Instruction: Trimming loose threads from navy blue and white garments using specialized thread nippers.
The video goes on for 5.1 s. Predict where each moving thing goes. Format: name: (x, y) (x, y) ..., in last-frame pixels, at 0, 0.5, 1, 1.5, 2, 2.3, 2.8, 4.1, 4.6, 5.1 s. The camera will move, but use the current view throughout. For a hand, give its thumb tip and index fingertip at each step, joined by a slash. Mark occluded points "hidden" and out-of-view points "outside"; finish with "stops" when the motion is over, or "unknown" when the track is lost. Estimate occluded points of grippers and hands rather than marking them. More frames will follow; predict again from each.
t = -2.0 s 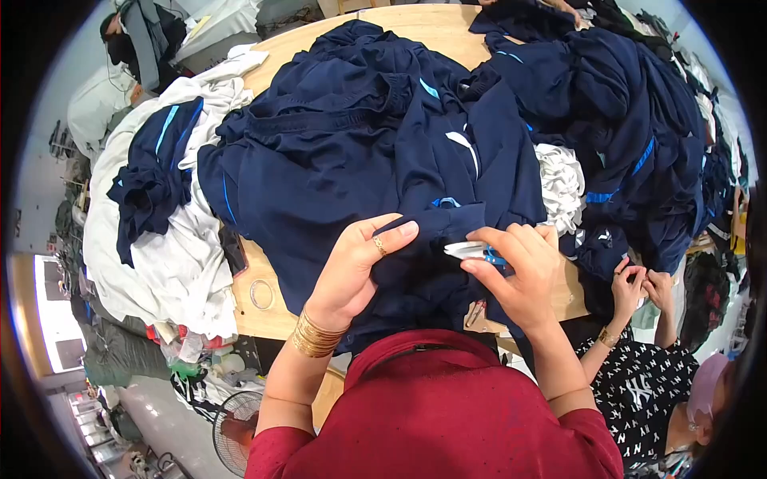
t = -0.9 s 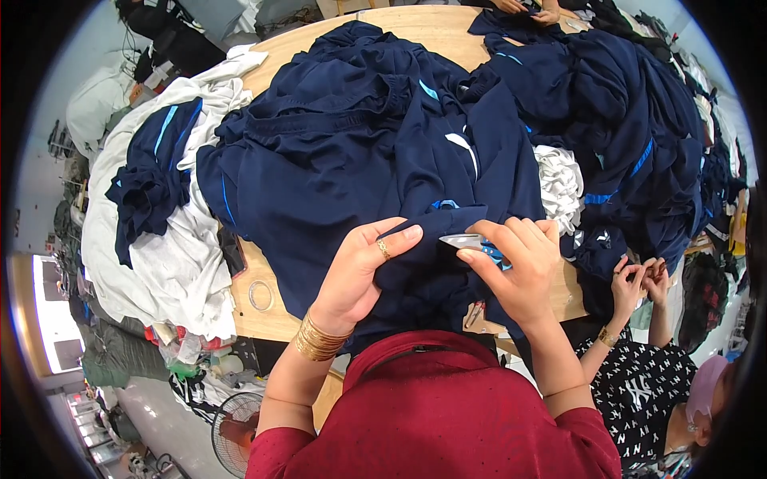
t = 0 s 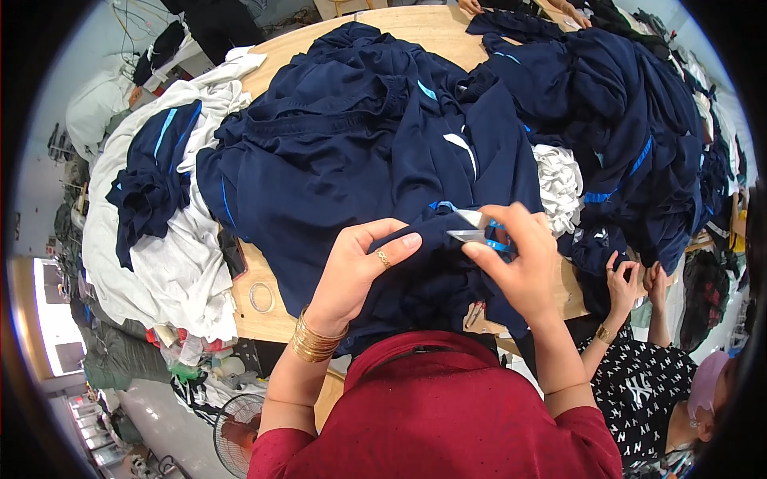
blue-handled thread nippers: (489, 232) (466, 257) (454, 302) (456, 306) (450, 297) (444, 292) (465, 285) (469, 260) (453, 269) (463, 263)
navy track pants: (360, 192) (351, 195) (342, 199) stops
left hand: (416, 238)/(424, 238) (374, 262)/(373, 250) (390, 253)/(395, 234) (394, 257)/(377, 223) (396, 260)/(385, 229) (399, 257)/(390, 226) (399, 256)/(388, 222) (398, 256)/(382, 219) stops
right hand: (464, 248)/(483, 216) (452, 245)/(437, 229) (450, 283)/(432, 262) (438, 279)/(434, 270) (438, 279)/(421, 262) (436, 268)/(424, 259) (442, 278)/(422, 260) (447, 274)/(466, 252) (437, 280)/(457, 258) (445, 270)/(463, 257)

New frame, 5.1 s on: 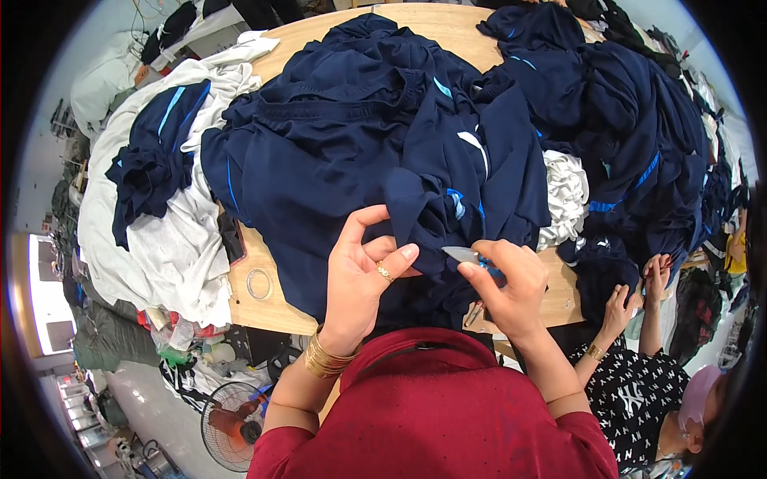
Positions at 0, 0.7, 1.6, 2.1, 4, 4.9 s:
blue-handled thread nippers: (477, 260) (516, 245) (473, 245) stops
left hand: (412, 247)/(396, 207) (406, 243)/(404, 208) (395, 235)/(397, 207) stops
right hand: (459, 265)/(477, 253) (485, 230)/(478, 237) (461, 250)/(467, 230) (462, 251)/(475, 233) (450, 259)/(474, 236) (452, 260)/(478, 240)

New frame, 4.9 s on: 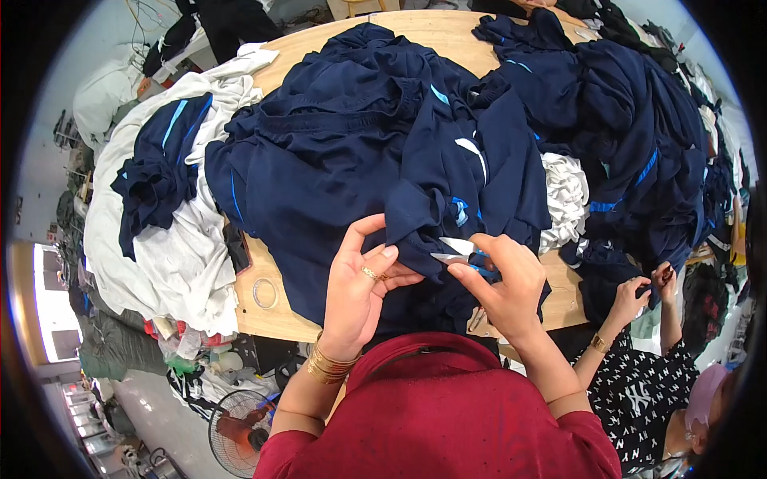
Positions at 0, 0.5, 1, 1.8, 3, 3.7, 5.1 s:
blue-handled thread nippers: (467, 255) (468, 256) (466, 259) (465, 262) (485, 251) (512, 187) (536, 136)
right hand: (450, 266)/(475, 246) (450, 266)/(476, 245) (448, 268)/(470, 251) (447, 270)/(469, 253) (451, 254)/(449, 233) (488, 191)/(486, 201) (517, 132)/(516, 138)

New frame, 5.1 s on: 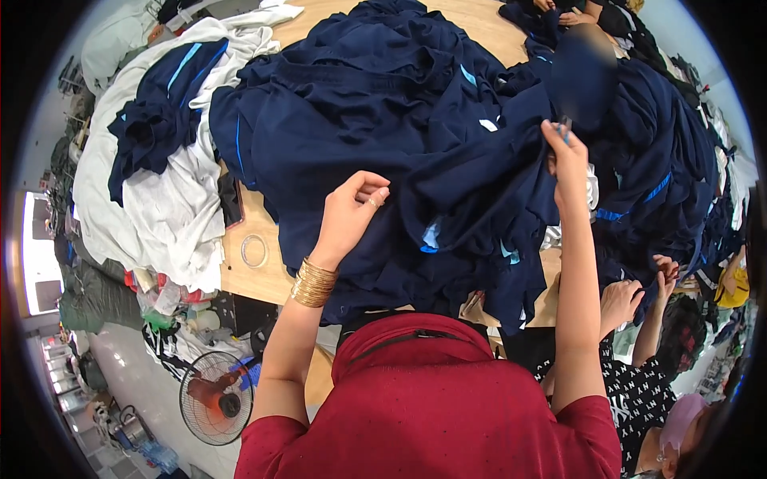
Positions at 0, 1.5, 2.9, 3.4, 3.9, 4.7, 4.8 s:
blue-handled thread nippers: (563, 132) (472, 201) (436, 238) (451, 241) (451, 247) (411, 298) (415, 299)
navy track pants: (389, 162) (364, 148) (343, 159) (346, 160) (341, 158) stops
left hand: (386, 190)/(383, 184) (410, 240)/(401, 209) (342, 247)/(362, 235) (365, 261)/(362, 238) (359, 261)/(370, 248) (374, 263)/(383, 259) (374, 264)/(382, 259)
right hand: (546, 123)/(543, 129) (446, 205)/(444, 204) (406, 235)/(408, 219) (417, 256)/(416, 246) (426, 264)/(437, 228) (406, 264)/(393, 253) (406, 266)/(397, 254)

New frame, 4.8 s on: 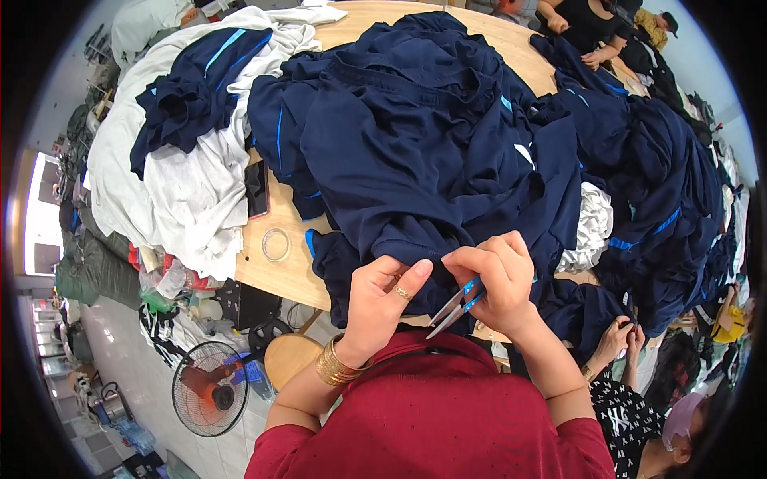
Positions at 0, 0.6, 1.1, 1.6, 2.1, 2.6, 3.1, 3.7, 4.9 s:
blue-handled thread nippers: (461, 301) (464, 293) (477, 283) (480, 260) (473, 258) (472, 255) (471, 255) (471, 260) (510, 245)
navy track pants: (405, 158) (398, 157) (376, 164) (388, 154) (402, 157) stops
left hand: (424, 264)/(430, 261) (424, 259)/(433, 255) (438, 245)/(424, 272) (411, 249)/(423, 242) (420, 254)/(429, 251) (421, 253)/(428, 248) (422, 252)/(430, 249) (421, 254)/(430, 252) (423, 260)/(422, 240)
right hand: (452, 269)/(452, 256) (441, 266)/(446, 246) (456, 246)/(461, 242) (456, 270)/(470, 242) (455, 267)/(472, 251) (454, 267)/(473, 248) (453, 266)/(471, 249) (456, 270)/(473, 249) (473, 245)/(472, 236)

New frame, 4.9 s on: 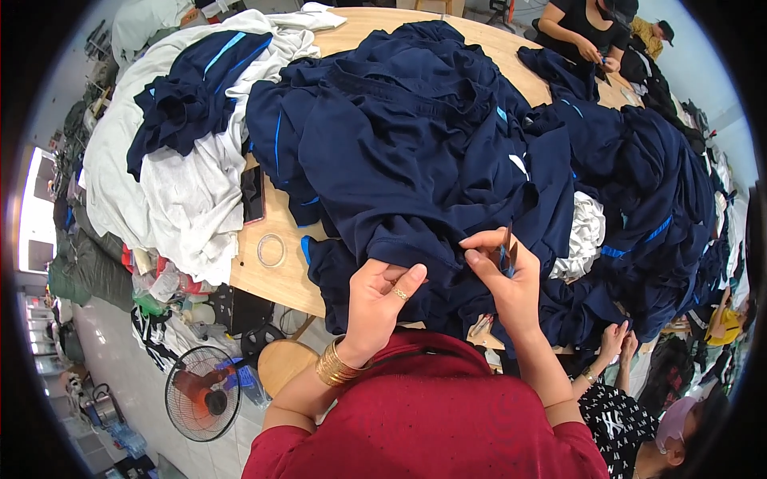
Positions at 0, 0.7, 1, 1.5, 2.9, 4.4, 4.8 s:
blue-handled thread nippers: (506, 255) (491, 258) (487, 214) (488, 210) (507, 206) (537, 223) (521, 205)
navy track pants: (403, 165) (407, 167) (402, 169) (397, 168) (400, 176) (413, 183) (414, 183)
left hand: (420, 269)/(420, 250) (399, 253)/(404, 239) (416, 249)/(418, 244) (391, 232)/(392, 246) (392, 237)/(397, 244) (440, 288)/(440, 286) (428, 259)/(443, 257)
right hand: (469, 254)/(469, 246) (463, 250)/(457, 234) (453, 229)/(457, 233) (453, 222)/(459, 234) (480, 210)/(480, 226) (507, 226)/(510, 242) (503, 199)/(504, 192)

